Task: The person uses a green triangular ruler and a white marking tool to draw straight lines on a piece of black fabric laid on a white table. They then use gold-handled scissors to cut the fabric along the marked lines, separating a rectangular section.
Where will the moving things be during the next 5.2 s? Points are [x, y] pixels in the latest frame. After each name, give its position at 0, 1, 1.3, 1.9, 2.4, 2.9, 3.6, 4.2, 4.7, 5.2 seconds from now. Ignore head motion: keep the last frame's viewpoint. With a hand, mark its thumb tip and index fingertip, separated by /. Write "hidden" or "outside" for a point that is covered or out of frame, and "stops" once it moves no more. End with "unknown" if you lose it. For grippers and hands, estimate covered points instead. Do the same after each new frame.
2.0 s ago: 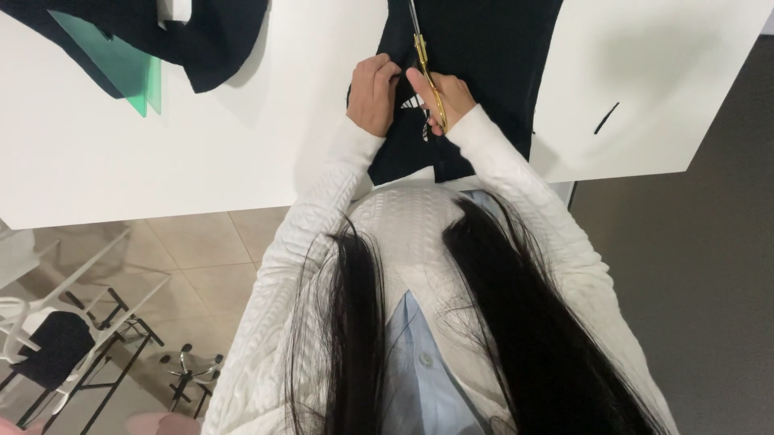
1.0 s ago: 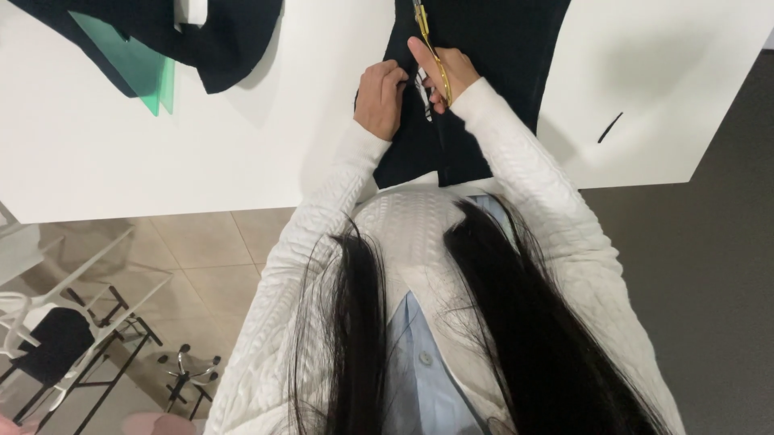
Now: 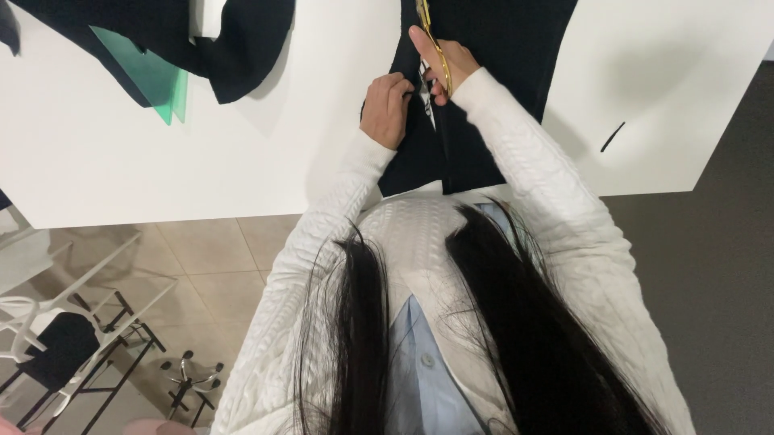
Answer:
gold-handled scissors: [423, 11] [427, 7] [429, 5] [436, 3] outside outside outside [489, 52] [521, 68] outside
large black fabric panel: [508, 54] [508, 54] [508, 54] [508, 54] [508, 54] [508, 54] [508, 54] [508, 54] outside [445, 0]
black fabric offcut with square end: [411, 153] [414, 154] [416, 151] [419, 152] [419, 152] [419, 150] [419, 142] [277, 53] [235, 64] [235, 64]
curved tapered black fabric scrap: [252, 51] [252, 51] [252, 51] [252, 51] [252, 51] [252, 51] [252, 51] [252, 51] [252, 51] [246, 120]
left hand: [408, 96]/[408, 82] [414, 101]/[415, 89] [413, 102]/[416, 90] [416, 102]/[419, 91] [417, 103]/[422, 92] [421, 101]/[427, 91] [422, 100]/[428, 89] [214, 40]/[196, 18] outside [306, 14]/outside
right hand: [413, 31]/[423, 68] [408, 1]/[420, 44] outside/[420, 41] outside/[420, 22] outside outside outside [477, 97]/[487, 110] [503, 112]/[499, 98] [563, 20]/[582, 1]

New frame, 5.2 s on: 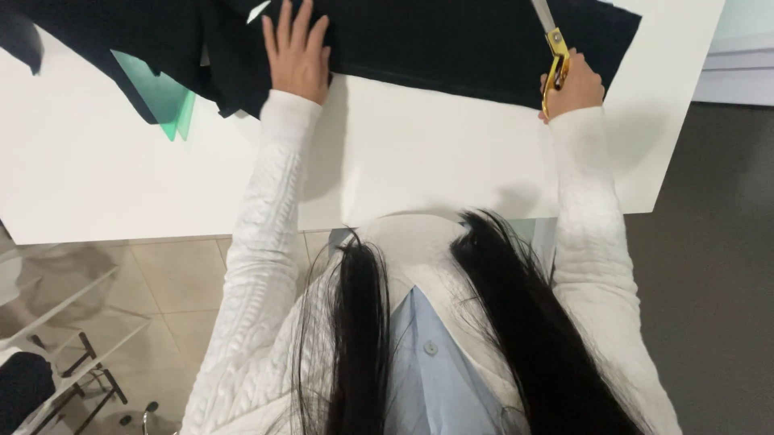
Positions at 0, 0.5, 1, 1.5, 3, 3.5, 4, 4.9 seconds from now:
gold-handled scissors: [556, 43] [509, 10] [468, 27] [493, 126] [311, 200] [300, 174] stops
large black fabric panel: [447, 42] [379, 51] [358, 50] [288, 91] [218, 97] stops
black fabric offcut with square end: [242, 79] [314, 157] [368, 166] [546, 147] [344, 417] stops
curved tapered black fabric scrap: [281, 96] [267, 151] [343, 145] [527, 96] hidden hidden hidden hidden
left hand: [319, 47]/[321, 18] [334, 122]/[303, 93] [370, 181]/[357, 147] [330, 83]/[338, 60] unknown
right hand: [546, 74]/[563, 60] [500, 1]/outside [447, 36]/[469, 8] [473, 147]/[496, 124] [294, 221]/[302, 229] [282, 191]/[293, 208] [283, 188]/[294, 210] [286, 189]/[296, 203]

